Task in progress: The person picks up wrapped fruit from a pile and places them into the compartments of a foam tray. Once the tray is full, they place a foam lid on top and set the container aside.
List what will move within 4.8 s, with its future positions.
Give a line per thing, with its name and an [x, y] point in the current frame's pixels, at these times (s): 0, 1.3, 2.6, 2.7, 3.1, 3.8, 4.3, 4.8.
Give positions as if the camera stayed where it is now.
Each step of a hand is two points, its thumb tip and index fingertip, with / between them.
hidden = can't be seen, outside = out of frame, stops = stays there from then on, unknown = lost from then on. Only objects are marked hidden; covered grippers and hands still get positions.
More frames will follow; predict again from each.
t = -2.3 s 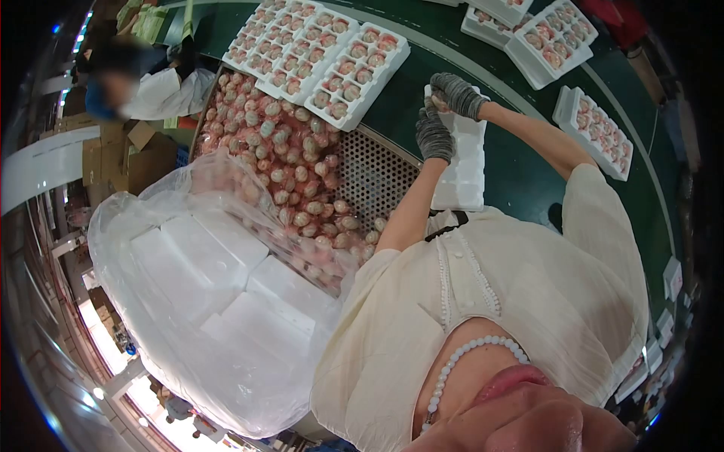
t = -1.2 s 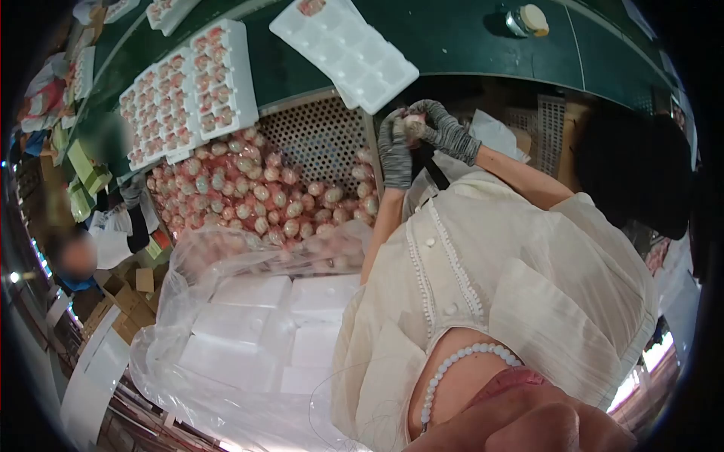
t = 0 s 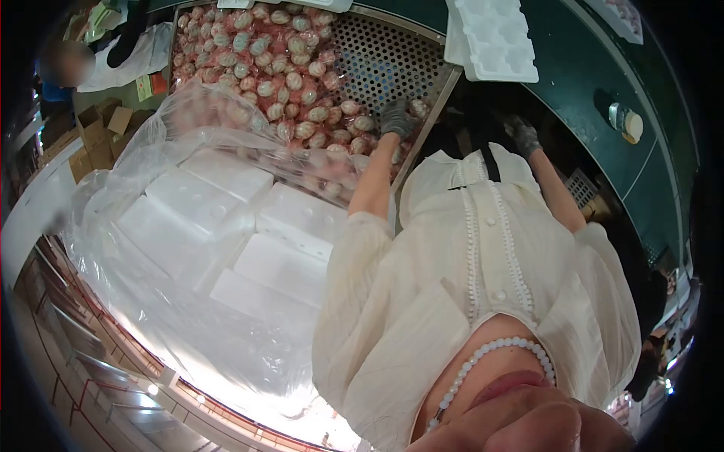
white foam tray: [493, 25] [493, 25] [493, 25] [493, 25] [493, 25] [493, 25] [493, 25] [480, 13]
left hand: [409, 114]/[397, 99] outside outside outside outside outside outside [470, 16]/[434, 1]
right hand: [512, 116]/[508, 114] outside outside outside outside outside outside outside

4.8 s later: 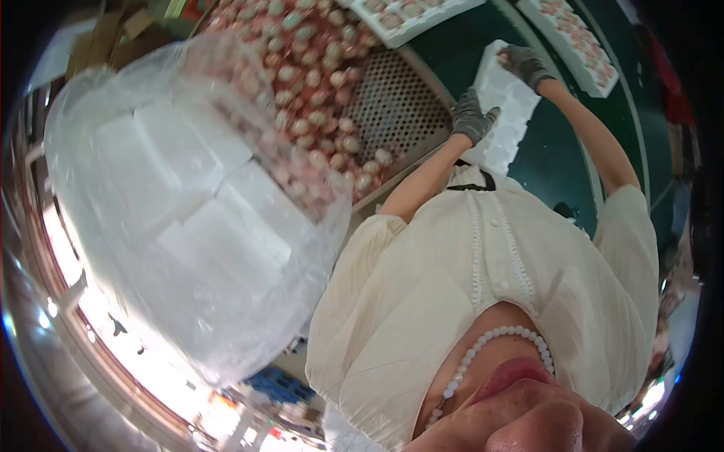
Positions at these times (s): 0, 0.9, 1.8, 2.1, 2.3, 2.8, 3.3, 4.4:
fruit in red-clear wrapper: [384, 157] [384, 157] [386, 152] [428, 105] [491, 109] [532, 102] [526, 97] [526, 96]
left hand: [492, 111]/[473, 85] [488, 109]/[475, 104] [391, 151]/[380, 142] [416, 106]/[414, 99] [484, 101]/[485, 96] [522, 89]/[519, 87] [511, 104]/[509, 87] [353, 105]/[346, 96]
right hand: [499, 58]/[500, 53] [504, 66]/[506, 60] [497, 61]/[499, 56] [473, 92]/[473, 77] [490, 116]/[493, 98] [525, 114]/[537, 92] [528, 97]/[534, 91] [520, 92]/[521, 92]

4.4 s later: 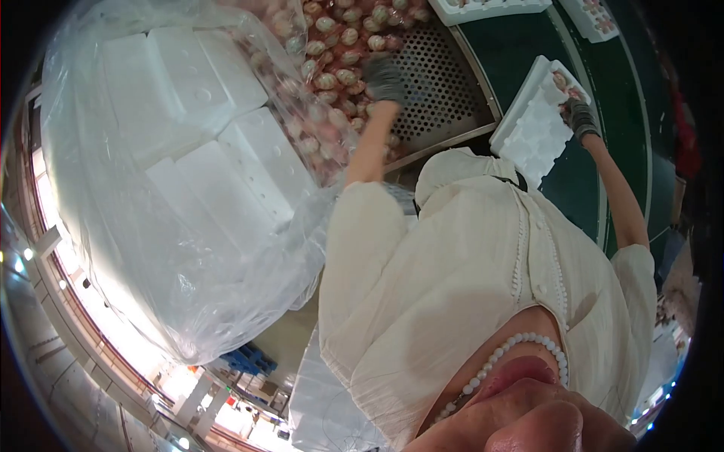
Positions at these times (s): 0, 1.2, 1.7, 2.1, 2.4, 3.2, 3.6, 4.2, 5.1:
fruit in red-clear wrapper: hidden [546, 113] [570, 102] [565, 106] [565, 108] [555, 102] [551, 99] stops
left hand: [393, 70]/[389, 59] [543, 123]/[546, 102] [562, 88]/[563, 82] [560, 95]/[557, 87] [560, 108]/[559, 102] [548, 104]/[550, 102] [408, 101]/[400, 89] [385, 113]/[382, 104] [459, 101]/[458, 96]
right hand: [561, 103]/[562, 104] [544, 122]/[553, 101] [570, 112]/[578, 105] [562, 116]/[574, 107] [567, 119]/[579, 107] [554, 104]/[557, 100] [554, 92]/[554, 88] [547, 102]/[552, 88] [553, 128]/[556, 118]

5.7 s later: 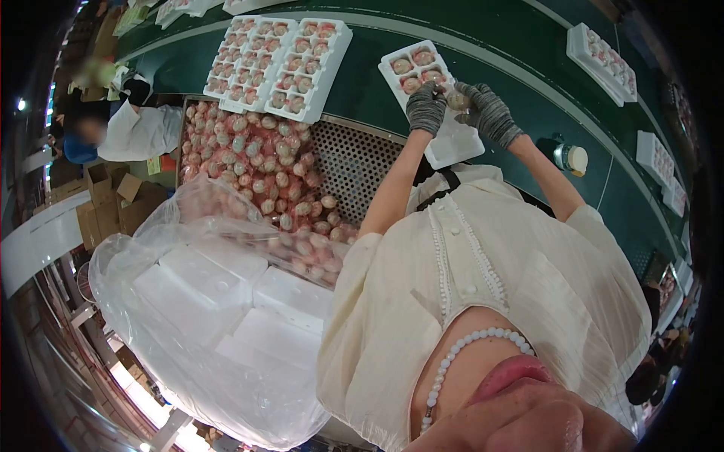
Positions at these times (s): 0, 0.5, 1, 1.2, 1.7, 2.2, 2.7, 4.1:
fruit in red-clear wrapper: [457, 99] [453, 96] [447, 93] [441, 100] [441, 97] hidden hidden [456, 111]
left hand: [439, 96]/[438, 92] [437, 97]/[434, 91] [439, 112]/[439, 100] [438, 113]/[437, 105] [369, 157]/[366, 153] [337, 286]/[321, 288] [358, 283]/[341, 288] [442, 113]/[440, 109]
right hand: [459, 115]/[458, 84] [458, 106]/[461, 91] [453, 100]/[456, 88] [442, 104]/[448, 93] [439, 104]/[439, 96] [442, 105]/[442, 93] [442, 106]/[444, 94] [457, 138]/[460, 109]

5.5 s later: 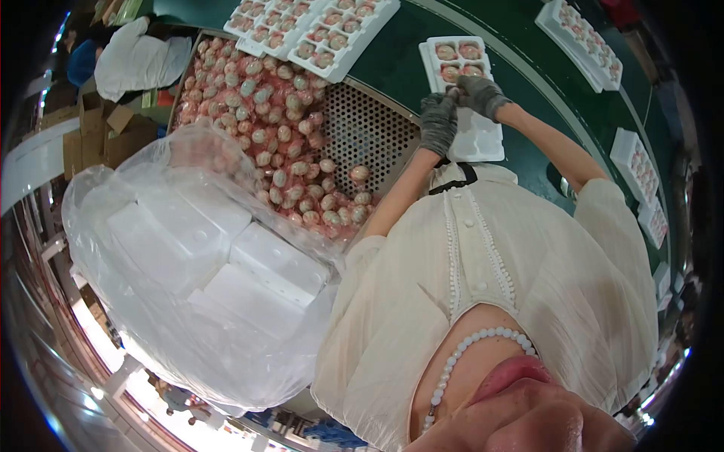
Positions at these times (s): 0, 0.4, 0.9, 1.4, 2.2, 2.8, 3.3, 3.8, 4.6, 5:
fruit in red-clear wrapper: [455, 95] [454, 95] [454, 97] [458, 101] [464, 107] stops
fruit in red-clear wrapper: [360, 174] [360, 174] [361, 164] [464, 109] [493, 132] [497, 139] [496, 133] [501, 144] [492, 132] [484, 131]
left hand: [449, 108]/[452, 96] [426, 112]/[423, 103] [367, 162]/[363, 158] [467, 122]/[456, 94] [476, 134]/[480, 120] [480, 145]/[483, 140] [478, 139]/[478, 135] [498, 131]/[495, 125] [477, 141]/[477, 134] [479, 145]/[479, 138]
right hand: [457, 96]/[459, 86] [453, 98]/[454, 94] [456, 100]/[460, 90] [458, 125]/[462, 96] [495, 146]/[495, 121] [493, 153]/[505, 134] [494, 150]/[504, 116] [498, 156]/[502, 133] [493, 135]/[497, 126] [487, 134]/[492, 127]

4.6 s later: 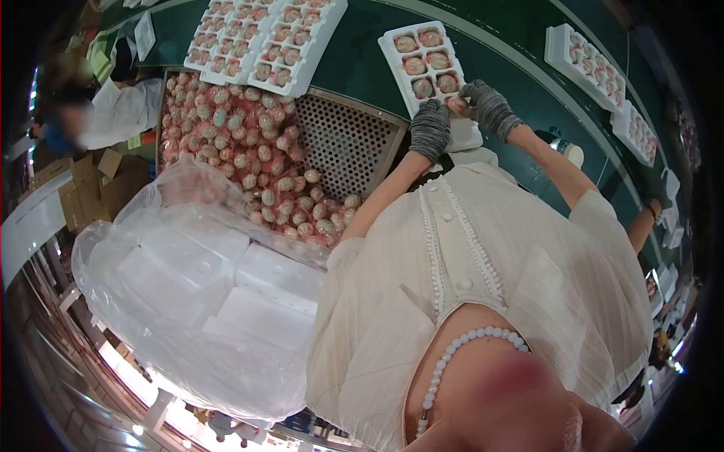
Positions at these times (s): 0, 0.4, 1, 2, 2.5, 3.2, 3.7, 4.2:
fruit in red-clear wrapper: hidden hidden hidden [350, 168] [370, 116] [385, 64] [456, 97] [436, 104]
fruit in red-clear wrapper: hidden hidden hidden [364, 179] [391, 138] [369, 80] [370, 88] [397, 112]
left hand: [445, 119]/[443, 111] [447, 122]/[446, 114] [357, 174]/[346, 167] [342, 185]/[337, 178] [363, 136]/[362, 129] [359, 76]/[358, 71] [363, 87]/[360, 86] [379, 110]/[378, 108]
right hand: [459, 108]/[462, 97] [454, 108]/[458, 100] [452, 107]/[451, 98] [440, 115]/[438, 105] [395, 108]/[387, 119] [380, 81]/[381, 52] [463, 88]/[454, 82] [433, 110]/[435, 88]

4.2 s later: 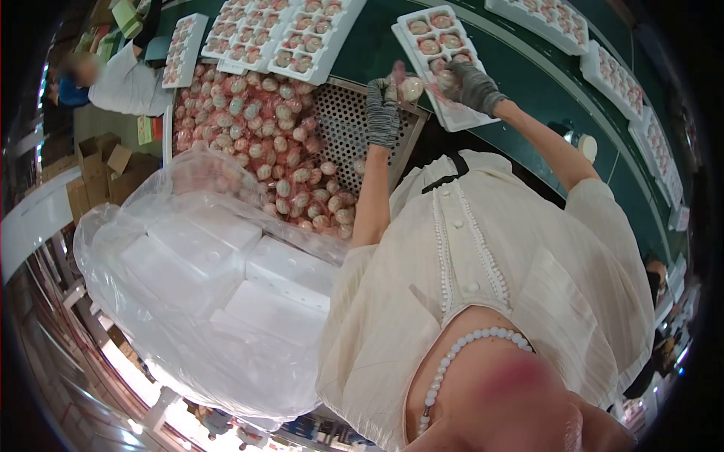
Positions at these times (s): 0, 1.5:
fruit in red-clear wrapper: [409, 88] [429, 127]
left hand: [393, 87]/[392, 85] [423, 106]/[421, 100]

